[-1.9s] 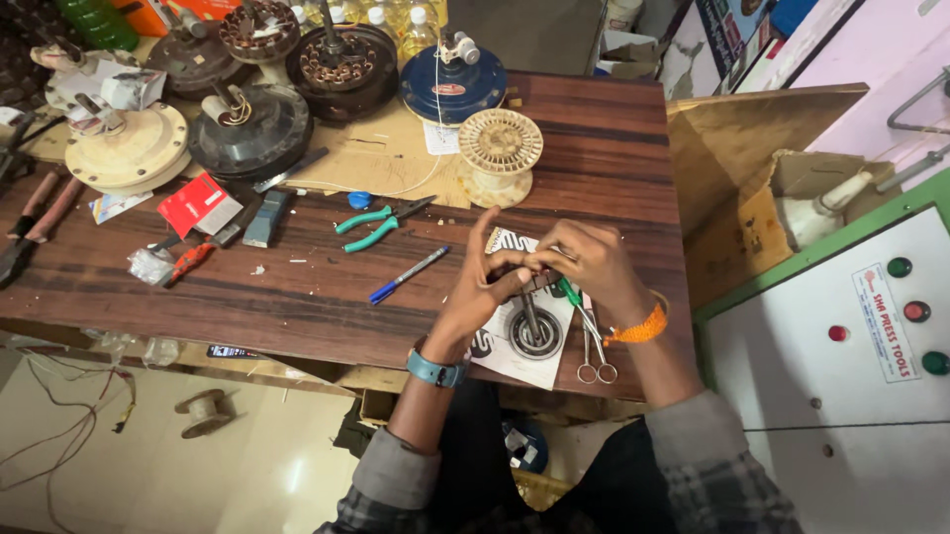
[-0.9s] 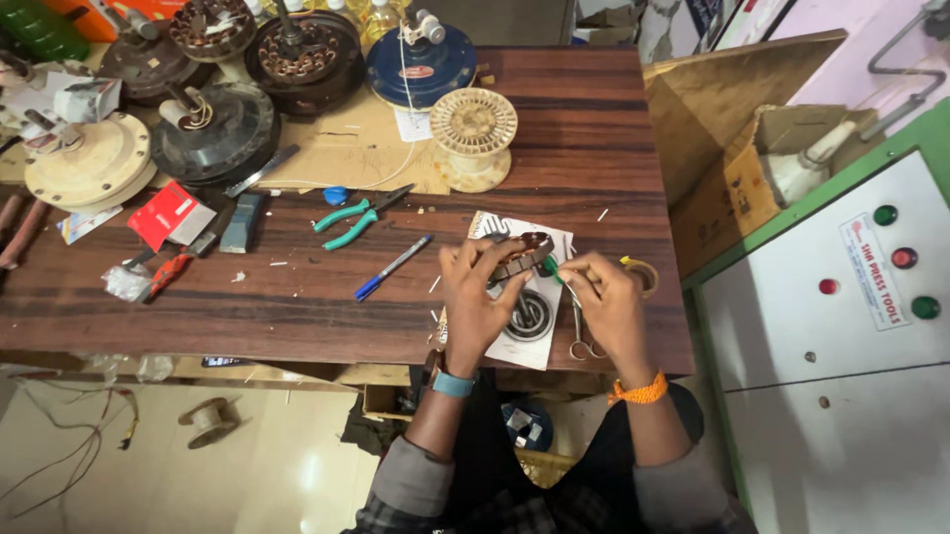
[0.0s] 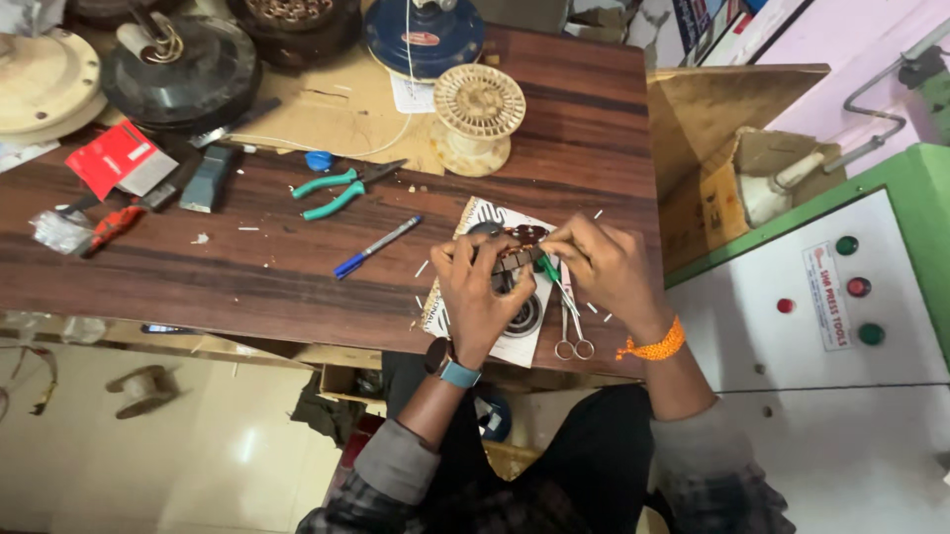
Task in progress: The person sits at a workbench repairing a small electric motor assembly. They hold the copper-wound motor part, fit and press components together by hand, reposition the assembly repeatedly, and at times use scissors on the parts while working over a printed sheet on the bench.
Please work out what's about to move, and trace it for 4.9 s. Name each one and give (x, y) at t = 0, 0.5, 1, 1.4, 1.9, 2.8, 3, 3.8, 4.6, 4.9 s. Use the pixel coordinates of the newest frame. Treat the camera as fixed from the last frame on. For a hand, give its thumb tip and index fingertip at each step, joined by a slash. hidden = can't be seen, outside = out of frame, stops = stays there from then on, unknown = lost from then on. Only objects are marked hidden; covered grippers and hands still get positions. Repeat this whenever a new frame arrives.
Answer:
left hand: (525, 268)/(507, 241) (503, 248)/(467, 186) (501, 253)/(479, 198) (534, 286)/(521, 245) (526, 274)/(514, 249) (502, 257)/(494, 216) (508, 257)/(509, 236) (531, 276)/(517, 248) (535, 265)/(515, 243) (519, 267)/(478, 198)
right hand: (548, 243)/(559, 243) (512, 224)/(524, 218) (513, 281)/(522, 281) (551, 295)/(545, 290) (553, 246)/(555, 239) (514, 276)/(520, 279) (509, 295)/(514, 303) (557, 241)/(559, 234) (551, 236)/(557, 231) (522, 225)/(521, 220)

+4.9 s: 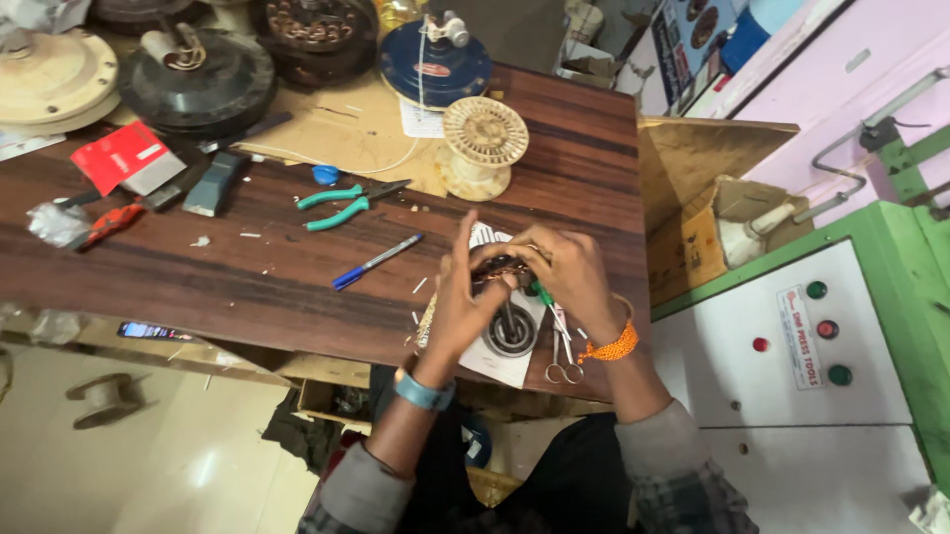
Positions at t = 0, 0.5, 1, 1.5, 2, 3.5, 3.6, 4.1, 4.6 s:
left hand: (512, 286)/(475, 217) (497, 272)/(480, 222) (527, 296)/(519, 257) (523, 293)/(515, 264) (507, 267)/(469, 202) (521, 295)/(514, 257) (521, 293)/(495, 237) (499, 270)/(468, 206) (530, 303)/(521, 262)
right hand: (516, 245)/(516, 241) (506, 295)/(512, 294) (549, 314)/(548, 315) (545, 265)/(548, 260) (513, 248)/(519, 241) (534, 262)/(542, 260) (527, 254)/(530, 249) (516, 278)/(522, 272) (533, 318)/(532, 317)

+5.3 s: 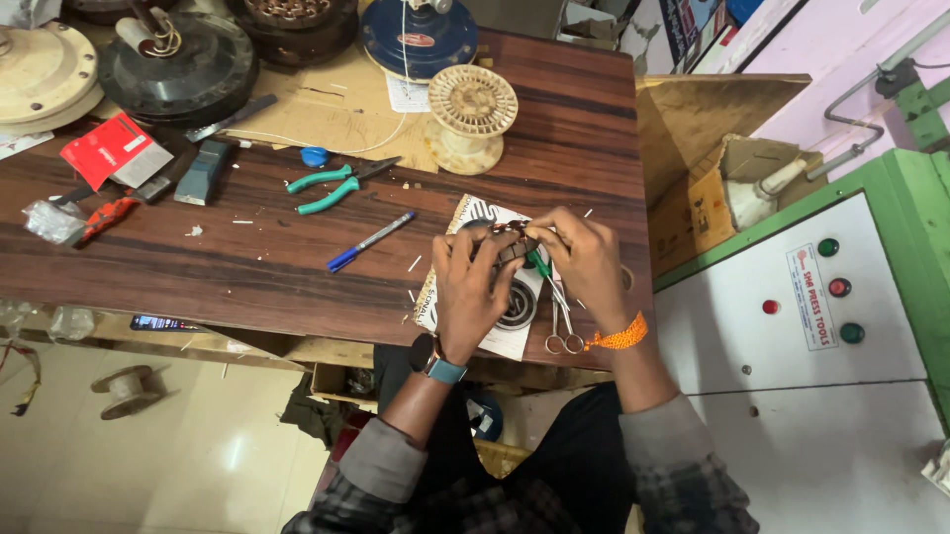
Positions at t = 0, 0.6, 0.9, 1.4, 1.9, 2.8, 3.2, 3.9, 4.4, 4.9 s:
copper-wound motor stator: (505, 245) (500, 238) (505, 241) (508, 249) (507, 244) (514, 240) (518, 243) (513, 242) (510, 231) (501, 225)
left hand: (520, 260)/(509, 233) (508, 243)/(467, 173) (496, 249)/(486, 199) (506, 265)/(496, 227) (491, 252)/(473, 202) (508, 263)/(519, 232) (516, 268)/(517, 231) (519, 261)/(506, 230) (517, 251)/(505, 221) (499, 230)/(470, 192)
right hand: (532, 229)/(538, 223) (511, 226)/(521, 220) (506, 271)/(508, 276) (512, 282)/(509, 283) (504, 269)/(505, 277) (509, 270)/(511, 283) (512, 283)/(512, 284) (569, 256)/(565, 252) (526, 197)/(530, 191) (510, 228)/(517, 222)

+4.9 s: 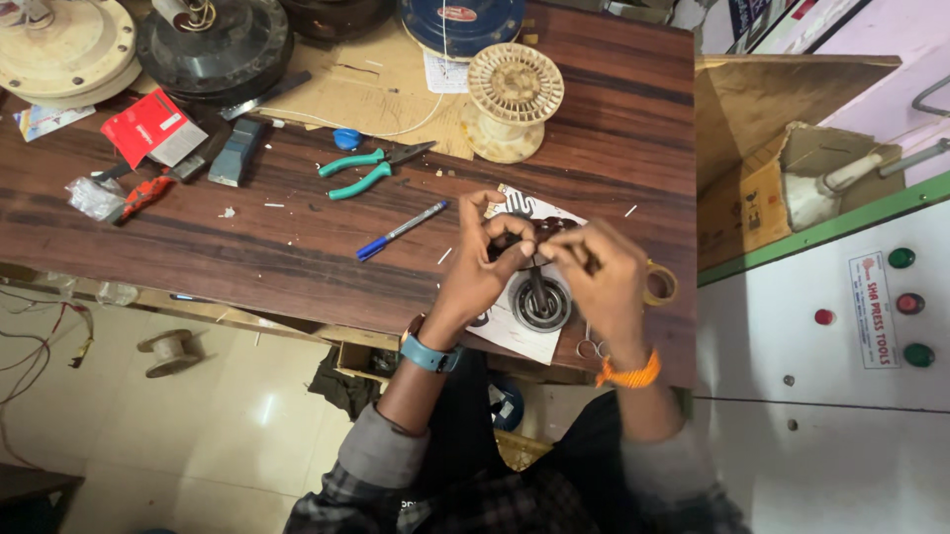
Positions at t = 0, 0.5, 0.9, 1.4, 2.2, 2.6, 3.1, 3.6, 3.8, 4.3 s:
left hand: (534, 244)/(505, 200) (554, 278)/(544, 232) (549, 272)/(544, 244) (554, 265)/(513, 200) (528, 249)/(536, 235) (555, 282)/(550, 225) (542, 276)/(545, 241) (533, 251)/(493, 173) (522, 247)/(489, 177) (529, 250)/(536, 232)
right hand: (547, 245)/(555, 239) (563, 294)/(562, 294) (595, 257)/(593, 252) (553, 230)/(556, 222) (547, 284)/(548, 290) (556, 298)/(551, 293) (580, 240)/(588, 238) (537, 226)/(552, 221) (536, 247)/(546, 242) (547, 289)/(545, 284)

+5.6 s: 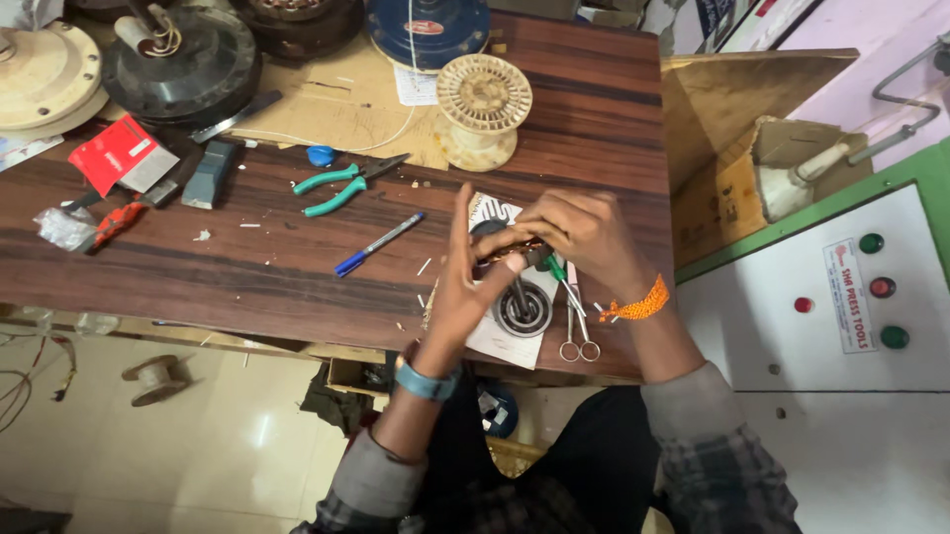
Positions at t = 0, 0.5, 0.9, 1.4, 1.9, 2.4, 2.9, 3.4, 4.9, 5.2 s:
left hand: (523, 262)/(465, 187) (503, 253)/(490, 207) (518, 266)/(510, 238) (533, 276)/(523, 246) (519, 264)/(475, 194) (507, 258)/(486, 194) (498, 270)/(502, 249) (509, 292)/(506, 266) (506, 256)/(471, 187) (498, 260)/(490, 222)
right hand: (525, 223)/(531, 217) (519, 282)/(525, 281) (534, 293)/(536, 298) (563, 259)/(567, 254) (526, 234)/(539, 228) (519, 266)/(528, 264) (506, 298)/(509, 305) (514, 307)/(514, 312) (510, 234)/(516, 229) (516, 287)/(519, 288)

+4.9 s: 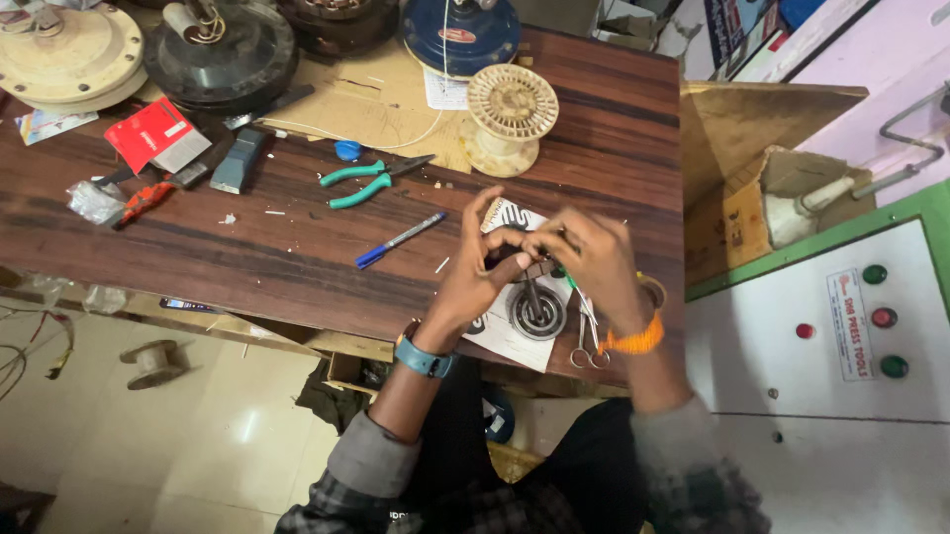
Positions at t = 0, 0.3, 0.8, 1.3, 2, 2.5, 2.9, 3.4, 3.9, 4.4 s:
left hand: (529, 255)/(499, 186) (521, 259)/(516, 221) (557, 287)/(549, 247) (551, 283)/(546, 249) (525, 260)/(502, 192) (552, 295)/(542, 248) (550, 287)/(540, 257) (536, 262)/(480, 190) (527, 259)/(534, 235) (550, 282)/(543, 249)
right hand: (536, 233)/(541, 229) (536, 286)/(539, 288) (575, 307)/(575, 311) (577, 245)/(582, 242) (536, 263)/(551, 264) (560, 313)/(558, 316) (607, 268)/(608, 268) (542, 225)/(545, 221) (543, 288)/(547, 296) (595, 290)/(594, 286)

